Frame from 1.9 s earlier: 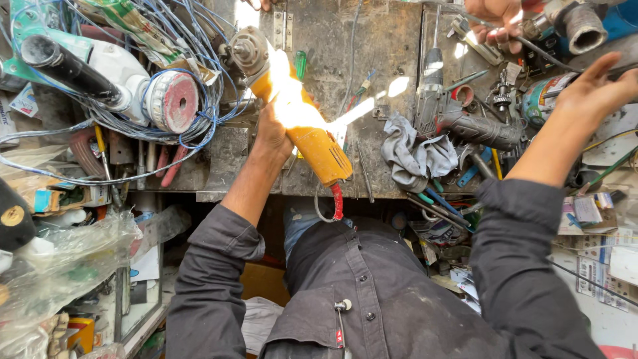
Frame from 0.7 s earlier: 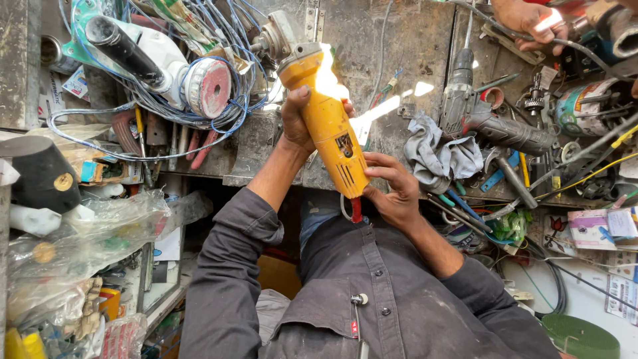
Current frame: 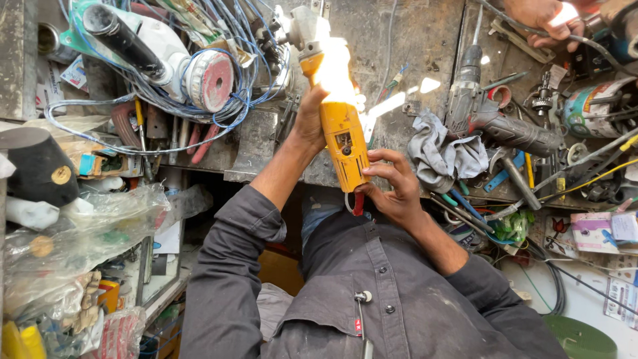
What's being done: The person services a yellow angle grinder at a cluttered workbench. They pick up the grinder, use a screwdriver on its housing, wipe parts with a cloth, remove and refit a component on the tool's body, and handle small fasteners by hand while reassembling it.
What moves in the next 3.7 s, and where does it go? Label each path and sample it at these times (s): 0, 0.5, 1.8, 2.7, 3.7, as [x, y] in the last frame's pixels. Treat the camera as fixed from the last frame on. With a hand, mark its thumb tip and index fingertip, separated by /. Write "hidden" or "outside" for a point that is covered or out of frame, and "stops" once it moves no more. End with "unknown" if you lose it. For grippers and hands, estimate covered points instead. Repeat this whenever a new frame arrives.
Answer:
yellow angle grinder: [332, 85] [336, 86] [334, 91] [330, 93] [308, 89]
yellow grinder rear cover: [349, 160] [351, 160] [356, 153] [350, 151] [332, 152]
left hand: [328, 84]/[346, 75] [332, 86]/[348, 79] [337, 81]/[342, 76] [325, 76]/[340, 80] [308, 76]/[322, 76]
right hand: [358, 187]/[367, 170] [357, 190]/[368, 169] [364, 182]/[375, 160] [359, 179]/[369, 156] [431, 136]/[439, 123]

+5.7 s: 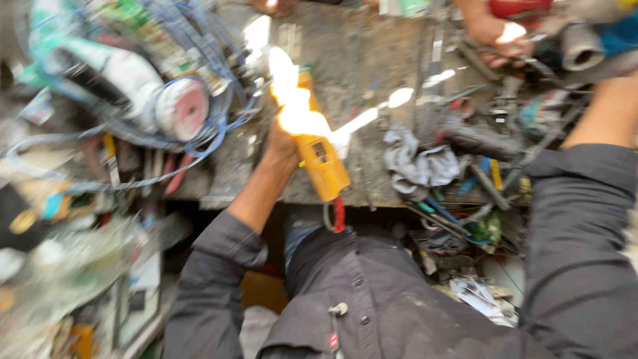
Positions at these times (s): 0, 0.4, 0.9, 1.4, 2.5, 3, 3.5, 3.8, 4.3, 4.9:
yellow angle grinder: [300, 113] [283, 111] [299, 112] [309, 109] [308, 105] [304, 92] [331, 69] [322, 71] [332, 71] [338, 73]
gray cordless drill: [447, 128] [447, 128] [447, 128] [447, 128] [447, 128] [474, 118] [495, 225] [482, 234] [499, 252] [473, 261]
yellow grinder rear cover: [326, 170] [306, 170] [328, 167] [334, 164] [328, 157] [324, 139] [349, 105] [339, 107] [354, 104] [366, 108]
left hand: [297, 99]/[307, 96] [280, 97]/[295, 99] [295, 93]/[307, 96] [303, 95]/[316, 96] [305, 88]/[319, 95] [298, 79]/[313, 77] [334, 48]/[340, 51] [327, 52]/[332, 54] [330, 54]/[339, 54] [341, 55]/[347, 57]
right hand: outside outside [496, 119]/[494, 116] [345, 192]/[348, 163] [448, 138]/[451, 92] [459, 151]/[470, 111] [462, 241]/[464, 208] [444, 251]/[451, 223] [469, 263]/[474, 236] [448, 262]/[462, 234]

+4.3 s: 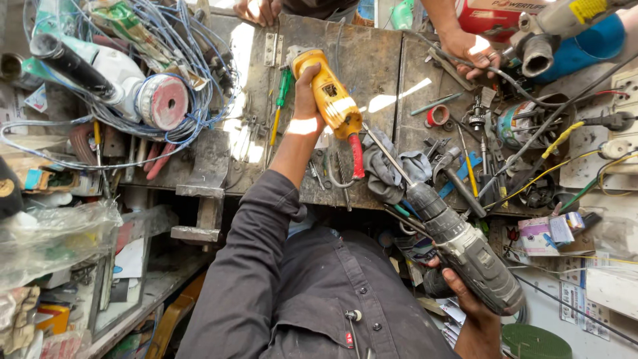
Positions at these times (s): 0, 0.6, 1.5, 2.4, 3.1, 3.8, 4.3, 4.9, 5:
yellow angle grinder: [320, 80] [326, 82] [323, 84] [321, 85] [321, 87] [316, 92] [317, 94] [323, 77] [320, 70]
gray cordless drill: [469, 254] [437, 258] [432, 262] [435, 257] [432, 261] [454, 221] [392, 139] [401, 140] [401, 140]
yellow grinder rear cover: [341, 112] [352, 116] [347, 118] [345, 121] [346, 128] [334, 136] [340, 146] [355, 144] [356, 145]
left hand: [317, 64]/[327, 65] [328, 65]/[335, 68] [327, 70]/[335, 75] [326, 75]/[335, 82] [328, 83]/[338, 89] [317, 86]/[330, 94] [320, 98]/[338, 104] [333, 86]/[329, 75] [332, 81]/[328, 69]
right hand: [446, 270]/[452, 242] [422, 266]/[435, 237] [412, 276]/[435, 233] [418, 268]/[440, 228] [412, 275]/[433, 231] [432, 242]/[453, 211] [411, 160]/[398, 117] [351, 149]/[345, 140] [353, 153]/[347, 142]

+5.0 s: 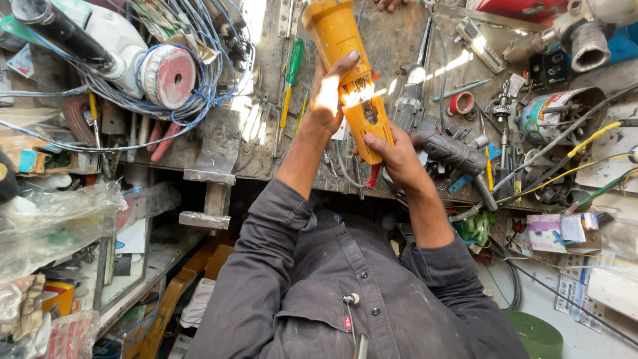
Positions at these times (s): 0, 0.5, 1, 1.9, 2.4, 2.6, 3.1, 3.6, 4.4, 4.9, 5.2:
yellow angle grinder: [339, 45] [326, 39] [328, 52] [334, 73] [356, 72] [358, 75] [356, 75] [350, 68] [359, 72] stops
yellow grinder rear cover: [371, 130] [378, 156] [378, 158] [370, 157] [346, 166] [346, 169] [344, 169] [333, 166] [340, 168] stops
white paper tag: hidden [337, 129] [337, 129] [337, 129] [337, 129] [337, 129] [337, 129] [337, 129] [337, 129] [309, 115] [281, 104]
left hand: [352, 58]/[346, 43] [333, 54]/[348, 56] [332, 64]/[349, 69] [350, 85]/[336, 77] [378, 82]/[339, 76] [380, 87]/[343, 78] [373, 87]/[350, 80] [373, 84]/[332, 70] [338, 90]/[326, 76] [331, 128]/[311, 103] [311, 122]/[290, 85]
right hand: [368, 138]/[361, 125] [371, 175]/[373, 141] [366, 183]/[380, 139] [375, 153]/[390, 135] [368, 147]/[371, 134] [369, 150]/[369, 137] [370, 151]/[368, 140] [364, 146]/[355, 138] [363, 157]/[356, 145] [372, 167]/[376, 146] [375, 158]/[375, 145]

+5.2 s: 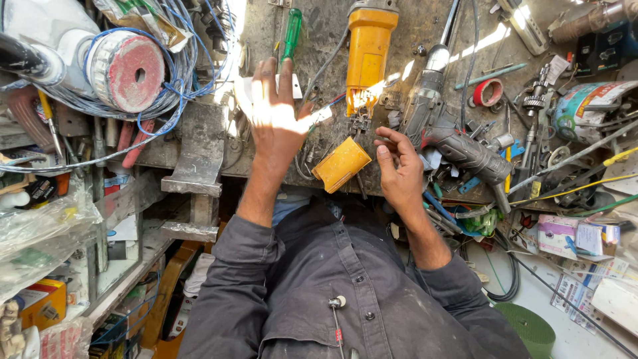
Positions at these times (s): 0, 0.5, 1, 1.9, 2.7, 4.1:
gray power cord: [318, 73] [323, 74] [327, 68] [324, 71] [317, 89] [314, 88]
left hand: [310, 106]/[285, 62] [356, 94]/[345, 95] [357, 95]/[338, 100] [348, 93]/[339, 97] [360, 116]/[359, 107] [363, 118]/[366, 116]
right hand: [381, 147]/[381, 131] [390, 153]/[387, 141] [383, 159]/[381, 148] [368, 142]/[371, 128] [371, 114]/[373, 103] [378, 120]/[378, 126]

